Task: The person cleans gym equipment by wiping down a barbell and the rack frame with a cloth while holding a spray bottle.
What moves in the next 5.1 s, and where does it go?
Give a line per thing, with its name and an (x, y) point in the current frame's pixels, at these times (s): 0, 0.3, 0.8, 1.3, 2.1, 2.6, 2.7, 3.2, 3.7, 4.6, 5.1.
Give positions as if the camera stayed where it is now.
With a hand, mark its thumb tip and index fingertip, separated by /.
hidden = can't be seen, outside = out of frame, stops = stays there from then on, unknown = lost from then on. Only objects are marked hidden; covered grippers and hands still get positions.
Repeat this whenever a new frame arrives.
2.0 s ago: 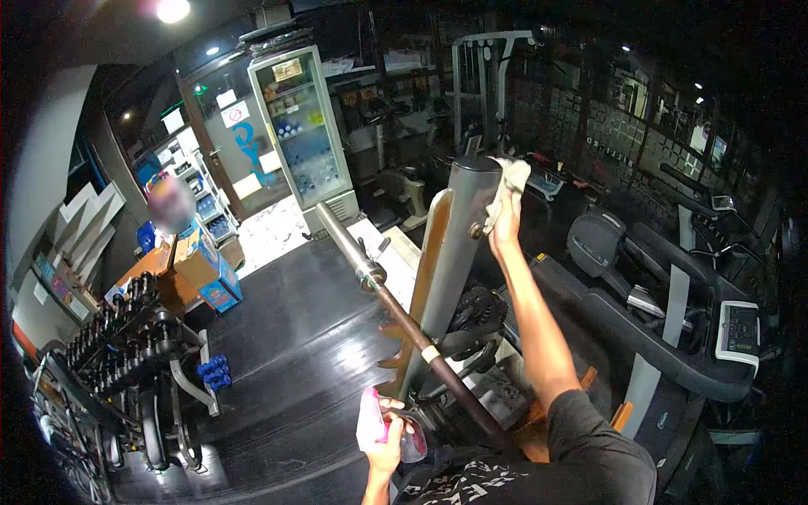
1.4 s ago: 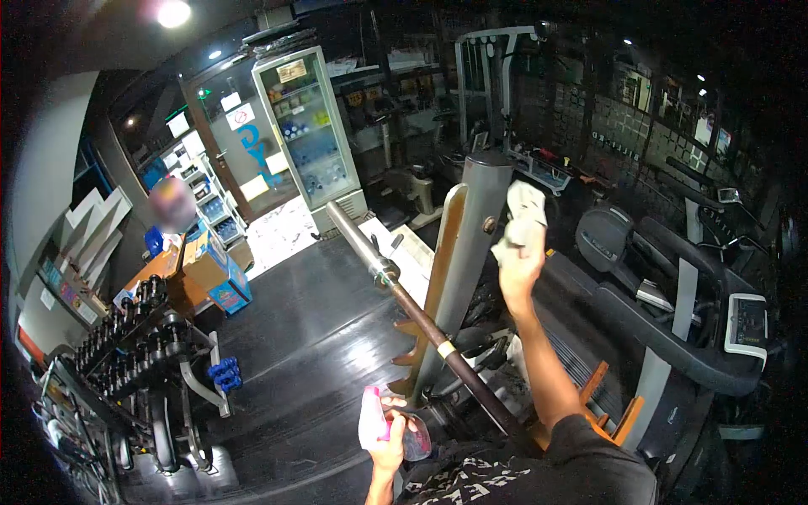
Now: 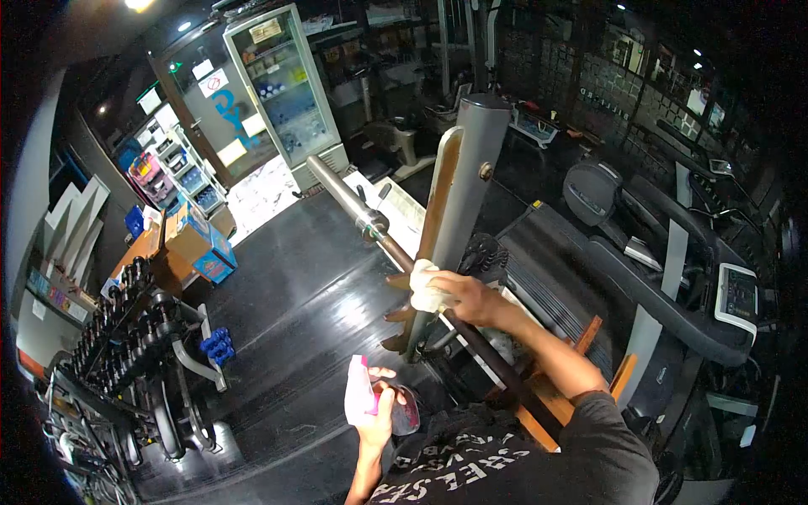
off-white cleaning cloth: (428, 287) (444, 295) (439, 310) (430, 299) (461, 328) (412, 306) (399, 307) (518, 384) (415, 346) (482, 352) (416, 341)
clear spray bottle with pink nozzle: (375, 396) (367, 385) (328, 358) (336, 345) (333, 329) (323, 335) (321, 337) (331, 348) (331, 352) (326, 355) (320, 353)
left hand: (391, 386)/(360, 354) (381, 375)/(363, 349) (343, 351)/(344, 331) (356, 347)/(361, 332) (352, 333)/(358, 317) (339, 339)/(350, 324) (337, 339)/(347, 327) (348, 349)/(354, 338) (349, 353)/(355, 336) (339, 357)/(353, 341) (338, 353)/(345, 339)
right hand: (444, 293)/(428, 276) (479, 301)/(446, 285) (466, 332)/(442, 323) (442, 326)/(431, 305) (450, 365)/(447, 345) (406, 337)/(407, 315) (398, 325)/(412, 305) (505, 395)/(527, 388) (434, 354)/(424, 343) (473, 375)/(490, 358) (425, 343)/(445, 321)

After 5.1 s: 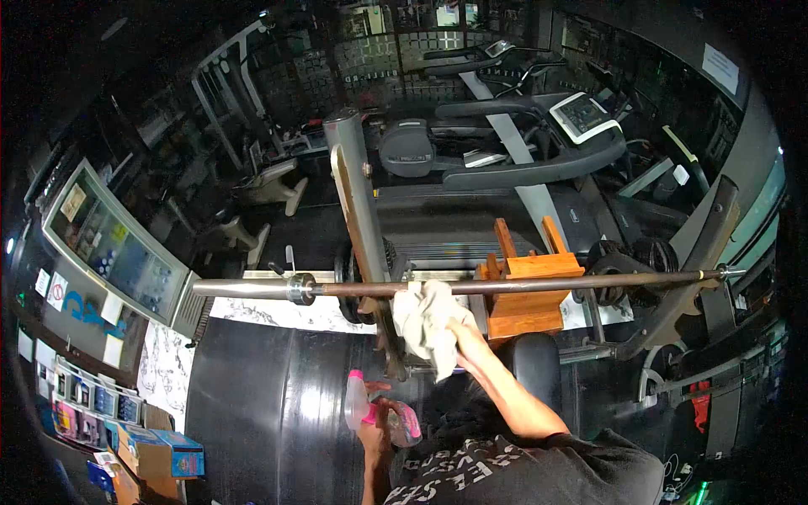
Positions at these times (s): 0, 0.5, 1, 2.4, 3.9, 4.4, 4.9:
off-white cleaning cloth: (428, 323) (431, 323) (539, 293) (499, 281) (513, 287) (398, 285) (560, 277)
clear spray bottle with pink nozzle: (374, 409) (377, 411) (386, 408) (404, 390) (392, 397) (380, 412) (369, 411)
left hand: (388, 393)/(377, 381) (389, 398)/(378, 383) (398, 394)/(389, 382) (419, 377)/(407, 361) (406, 383)/(394, 369) (394, 395)/(384, 387) (379, 394)/(372, 385)
right hand: (437, 316)/(431, 292) (452, 293)/(428, 292) (531, 303)/(548, 283) (510, 301)/(512, 270) (517, 287)/(525, 267) (416, 307)/(402, 283) (562, 298)/(563, 271)

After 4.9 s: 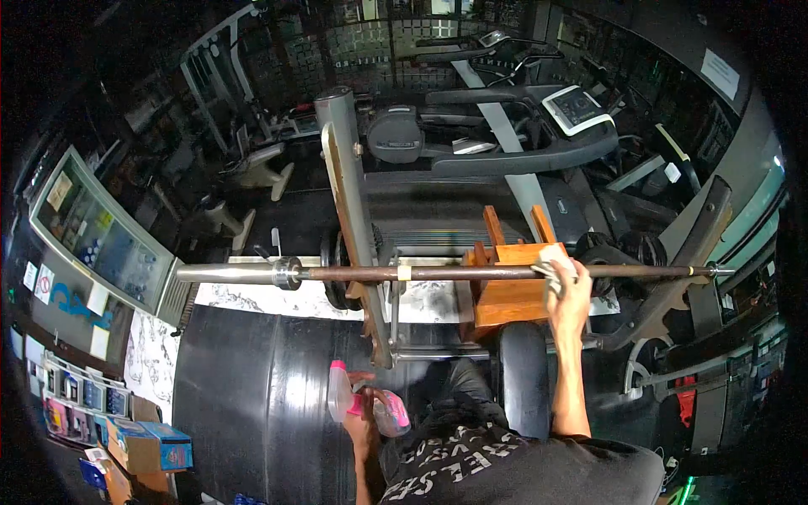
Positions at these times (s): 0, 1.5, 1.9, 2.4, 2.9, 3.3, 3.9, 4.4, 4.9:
off-white cleaning cloth: (553, 265) (404, 276) (577, 283) (481, 282) (516, 270) (549, 277) (427, 312) (525, 304) (482, 316)
clear spray bottle with pink nozzle: (359, 400) (388, 388) (393, 377) (399, 369) (396, 366) (386, 375) (399, 384) (387, 397) (412, 385)
left hand: (368, 383)/(361, 374) (404, 375)/(391, 358) (410, 364)/(395, 347) (415, 362)/(405, 345) (413, 353)/(402, 343) (401, 362)/(391, 350) (415, 373)/(408, 361) (398, 379)/(394, 374) (427, 373)/(427, 376)
right hand: (555, 286)/(557, 259) (426, 308)/(406, 283) (574, 295)/(588, 270) (486, 304)/(484, 277) (512, 280)/(513, 268) (553, 289)/(562, 276) (439, 320)/(429, 304) (541, 292)/(525, 282) (488, 294)/(483, 295)

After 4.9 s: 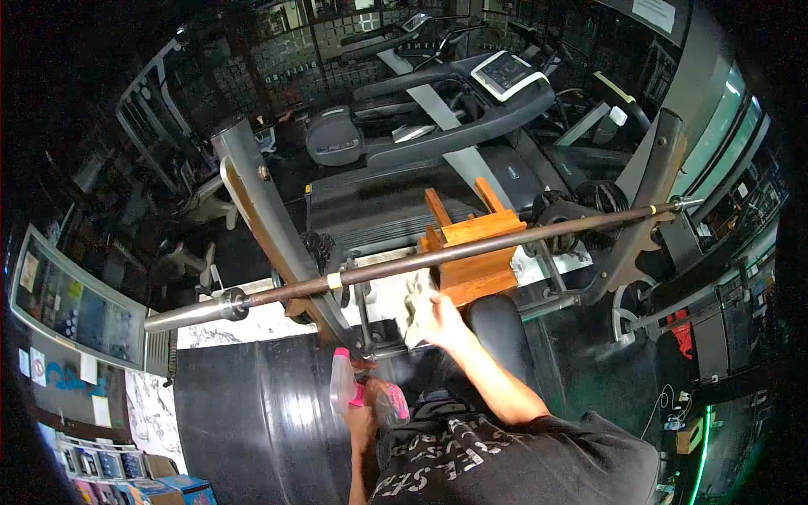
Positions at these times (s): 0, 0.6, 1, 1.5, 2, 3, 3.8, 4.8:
off-white cleaning cloth: (420, 307) (519, 264) (434, 289) (415, 249) (541, 224) (490, 227) (472, 302) (522, 392)
clear spray bottle with pink nozzle: (360, 390) (365, 389) (375, 375) (386, 341) (390, 339) (433, 314) (439, 378) (442, 481)
left hand: (371, 376)/(375, 379) (380, 374)/(367, 362) (389, 363)/(375, 345) (404, 326)/(394, 315) (400, 329)/(391, 331) (445, 303)/(442, 289) (459, 368)/(448, 356) (461, 470)/(441, 454)
right hand: (422, 284)/(418, 285) (532, 246)/(520, 247) (448, 284)/(442, 266) (432, 270)/(412, 248) (548, 235)/(553, 210) (497, 234)/(494, 229) (493, 296)/(486, 286) (532, 368)/(515, 374)

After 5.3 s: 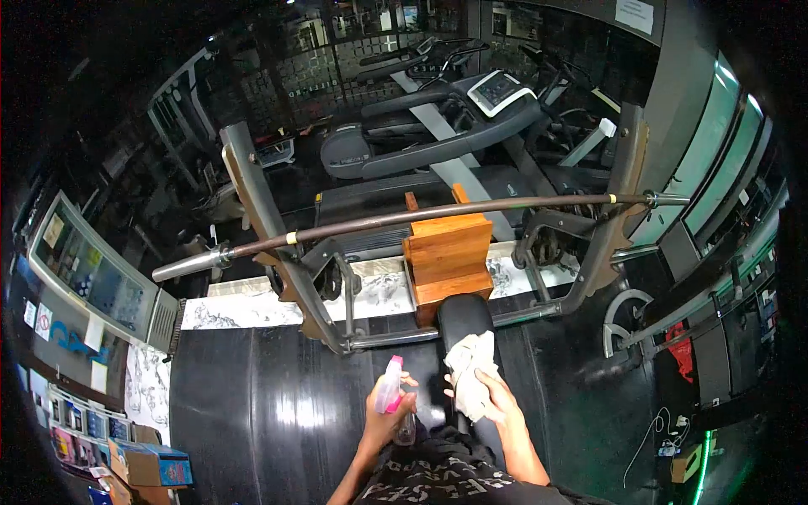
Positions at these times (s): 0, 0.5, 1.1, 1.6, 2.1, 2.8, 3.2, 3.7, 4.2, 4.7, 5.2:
off-white cleaning cloth: (471, 372) (470, 314) (457, 197) (503, 196) (447, 203) (483, 192) (407, 224) (402, 228) (457, 206) (493, 197) (516, 185)
clear spray bottle with pink nozzle: (395, 398) (389, 343) (371, 259) (386, 249) (372, 257) (364, 253) (356, 256) (350, 252) (376, 252) (440, 250) (434, 234)
left hand: (414, 394)/(406, 373) (404, 345)/(400, 324) (388, 257)/(384, 244) (397, 249)/(396, 231) (384, 256)/(381, 246) (379, 251)/(374, 236) (373, 257)/(368, 240) (367, 248)/(363, 239) (391, 247)/(386, 242) (453, 241)/(440, 228) (444, 226)/(429, 215)
right hand: (478, 366)/(463, 356) (487, 304)/(473, 301) (449, 215)/(453, 196) (505, 210)/(512, 197) (462, 207)/(462, 199) (487, 200)/(490, 189) (417, 230)/(414, 222) (411, 236)/(405, 231) (459, 217)/(459, 204) (490, 208)/(483, 200) (516, 193)/(509, 185)

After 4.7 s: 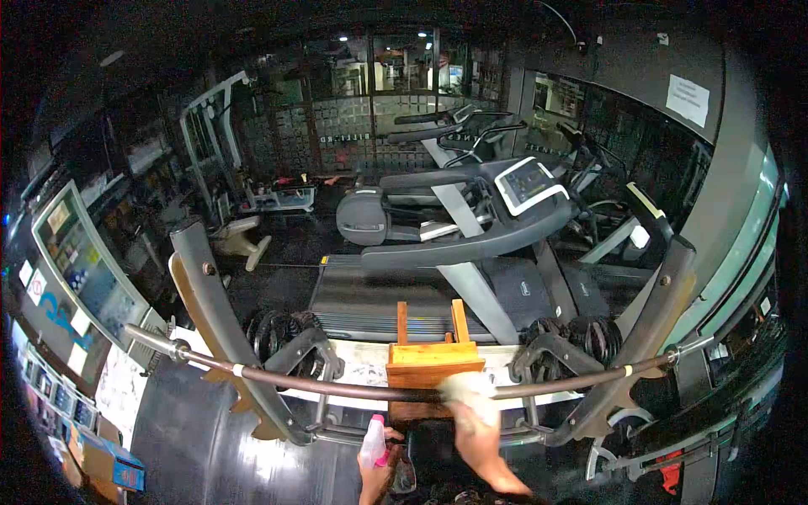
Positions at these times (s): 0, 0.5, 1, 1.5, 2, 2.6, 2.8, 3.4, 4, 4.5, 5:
off-white cleaning cloth: (467, 395) (502, 387) (508, 383) (516, 396) (431, 430) (454, 429) (509, 399) (464, 403) (471, 413) (467, 395) (523, 381)
clear spray bottle with pink nozzle: (381, 449) (374, 437) (383, 434) (381, 436) (359, 447) (386, 447) (384, 444) (375, 434) (381, 431) (374, 430) (374, 440)
left hand: (400, 440)/(388, 424) (390, 431)/(377, 411) (400, 428)/(378, 395) (403, 431)/(396, 413) (379, 438)/(371, 422) (399, 450)/(395, 433) (397, 447)/(393, 431) (393, 430)/(389, 415) (400, 430)/(395, 409) (391, 427)/(377, 393) (391, 434)/(375, 400)
right hand: (459, 409)/(452, 399) (498, 397)/(492, 387) (508, 400)/(505, 393) (523, 407)/(521, 399) (444, 434)/(444, 418) (459, 433)/(466, 417) (509, 410)/(518, 401) (467, 418)/(472, 410) (470, 424)/(469, 413) (459, 412)/(458, 396) (519, 393)/(514, 382)

